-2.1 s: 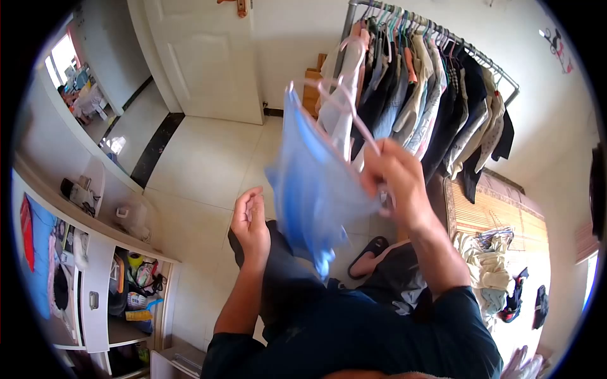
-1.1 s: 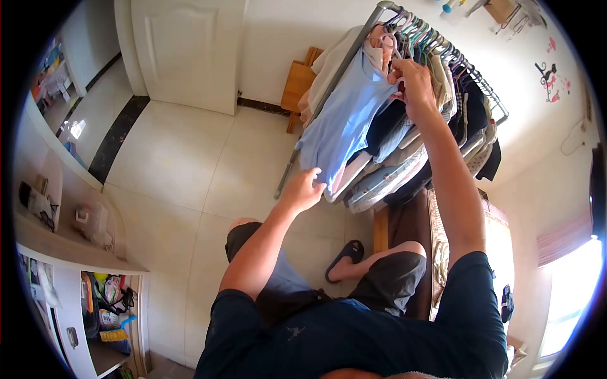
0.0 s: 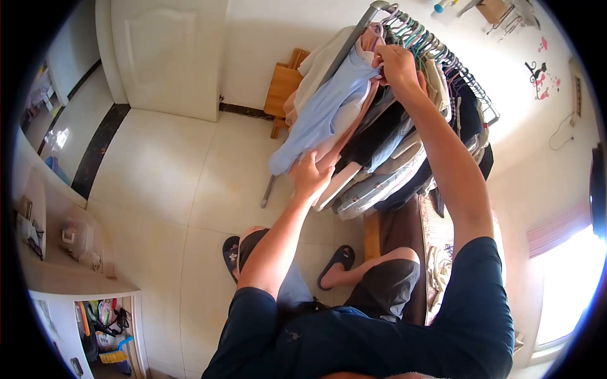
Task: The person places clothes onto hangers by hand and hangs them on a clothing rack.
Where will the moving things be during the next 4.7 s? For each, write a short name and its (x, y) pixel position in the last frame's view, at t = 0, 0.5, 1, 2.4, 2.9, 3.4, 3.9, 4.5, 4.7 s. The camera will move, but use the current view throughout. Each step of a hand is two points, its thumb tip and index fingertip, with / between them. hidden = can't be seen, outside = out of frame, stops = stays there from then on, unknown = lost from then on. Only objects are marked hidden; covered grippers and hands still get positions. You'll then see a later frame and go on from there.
light blue top on a pink hanger: (324, 106) (322, 100) (370, 70) stops
cream blouse with pink hearts: (437, 270) (437, 270) (437, 270) (415, 264) (420, 258) (384, 275) (382, 271) (364, 270) (365, 268)
left hand: (331, 166)/(316, 151) (328, 167)/(317, 157) (325, 164)/(317, 154) (334, 248)/(332, 248) (377, 243)/(375, 251) (389, 278)/(387, 272) (390, 284)/(391, 262) (422, 280)/(420, 278) (429, 277)/(427, 278)
right hand: (379, 49)/(373, 57) (369, 40)/(370, 58) (355, 168)/(356, 160) (457, 288)/(459, 277) (437, 281)/(441, 272) (443, 281)/(452, 274) (441, 285)/(443, 279) (430, 302)/(433, 293) (461, 290)/(466, 283)

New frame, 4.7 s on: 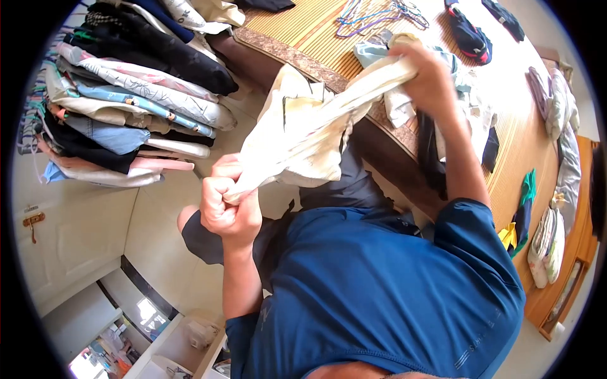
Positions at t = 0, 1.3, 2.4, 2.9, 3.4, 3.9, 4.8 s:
cream blouse with pink hearts: (302, 128) (162, 276) (200, 270) (220, 242) (241, 210) (241, 207) (234, 215)
left hand: (249, 174)/(238, 188) (132, 320)/(131, 298) (216, 263)/(205, 258) (213, 263)/(209, 258) (204, 246)/(207, 245) (210, 239)/(215, 242) (211, 238)/(215, 241)
right hand: (401, 69)/(396, 54) (249, 195)/(235, 180) (221, 190)/(224, 191) (250, 182)/(248, 176) (314, 50)/(312, 41) (342, 40)/(356, 38) (395, 40)/(403, 46)

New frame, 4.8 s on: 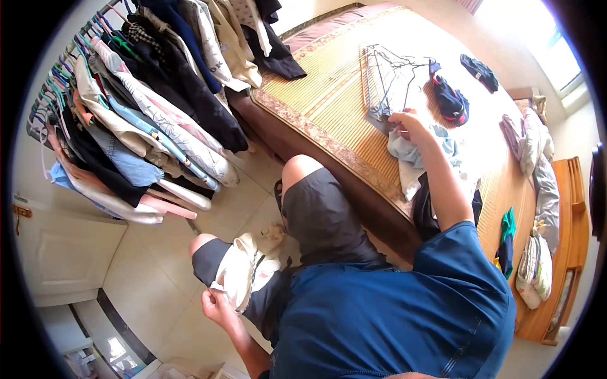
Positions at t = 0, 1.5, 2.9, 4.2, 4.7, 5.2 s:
cream blouse with pink hearts: (247, 265) (249, 265) (205, 319) (217, 310) (223, 300) (196, 287)
purple hanger: (403, 81) (413, 64) (200, 305) (201, 318) (207, 306) (163, 290)
left hand: (214, 286)/(218, 290) (213, 285)/(217, 286) (176, 322)/(173, 321) (195, 340)/(190, 337) (193, 336)/(189, 334) (160, 307)/(156, 305)
right hand: (391, 114)/(396, 118) (423, 101)/(436, 108) (262, 255)/(262, 260) (227, 275)/(221, 266) (240, 257)/(239, 245) (201, 203)/(195, 193)

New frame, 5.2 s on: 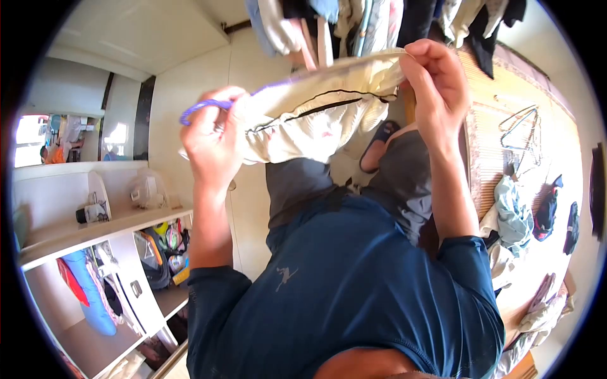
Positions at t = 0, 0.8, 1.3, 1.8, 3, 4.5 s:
cream blouse with pink hearts: (313, 114) (354, 74) (333, 80) (329, 14) (339, 81) (300, 32)
purple hanger: (275, 85) outside outside outside outside hidden
left hand: (242, 101)/(239, 96) outside outside outside outside (149, 40)/(157, 33)
right hand: (406, 62)/(407, 51) (442, 5)/(445, 4) outside outside unknown

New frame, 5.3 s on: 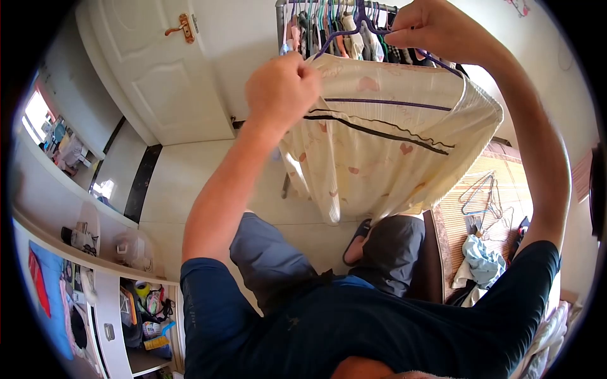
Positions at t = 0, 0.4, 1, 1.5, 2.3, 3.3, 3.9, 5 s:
cream blouse with pink hearts: (379, 142) (366, 144) (352, 137) (347, 127) (353, 144) (347, 147) (379, 147) (339, 163)
purple hanger: (375, 57) (369, 56) (354, 45) (351, 62) (355, 65) (350, 62) (387, 70) (343, 90)
left hand: (307, 67)/(295, 73) (324, 40)/(323, 33) (346, 16)/(341, 28) (360, 46)/(359, 46) (377, 42)/(376, 40) (287, 63)/(282, 60) (312, 56)/(309, 54) (329, 62)/(327, 67)
right hand: (396, 45)/(410, 51) (393, 42)/(404, 48) (411, 54)/(445, 66) (399, 26)/(407, 43) (391, 8)/(383, 10) outside/(374, 10) outside/(396, 16) (398, 7)/(398, 14)

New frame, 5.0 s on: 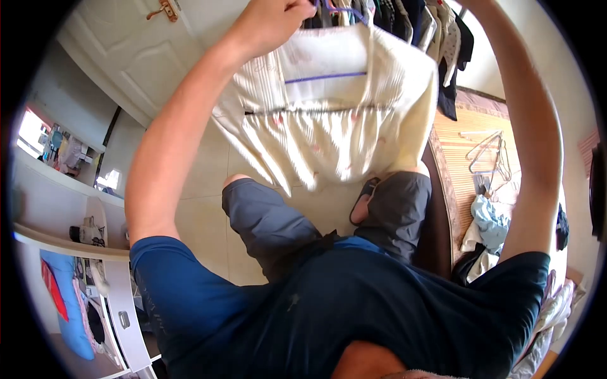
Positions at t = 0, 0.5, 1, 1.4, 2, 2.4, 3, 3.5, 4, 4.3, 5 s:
cream blouse with pink hearts: (327, 114) (304, 97) (365, 71) (418, 103) (525, 174) (546, 151) (516, 78) (504, 83) (485, 76) (465, 55) (447, 62)
purple hanger: (324, 38) (308, 39) outside (443, 25) hidden hidden hidden hidden (487, 22) (462, 0) (447, 25)
black garment: (459, 62) (459, 62) (459, 62) (459, 62) (459, 62) (473, 79) (446, 55) (415, 39) (420, 34) (420, 42) (425, 47)
left hand: (306, 12)/(305, 18) (297, 12)/(297, 19) outside outside (468, 48)/(478, 43) (459, 66)/(471, 66) (422, 75)/(419, 66) (406, 75)/(401, 62) (407, 77)/(404, 68) (408, 76)/(405, 69) (408, 84)/(406, 79)
right hand: outside (372, 53)/(374, 40) (439, 26)/(441, 43) (533, 74)/(529, 84) unknown

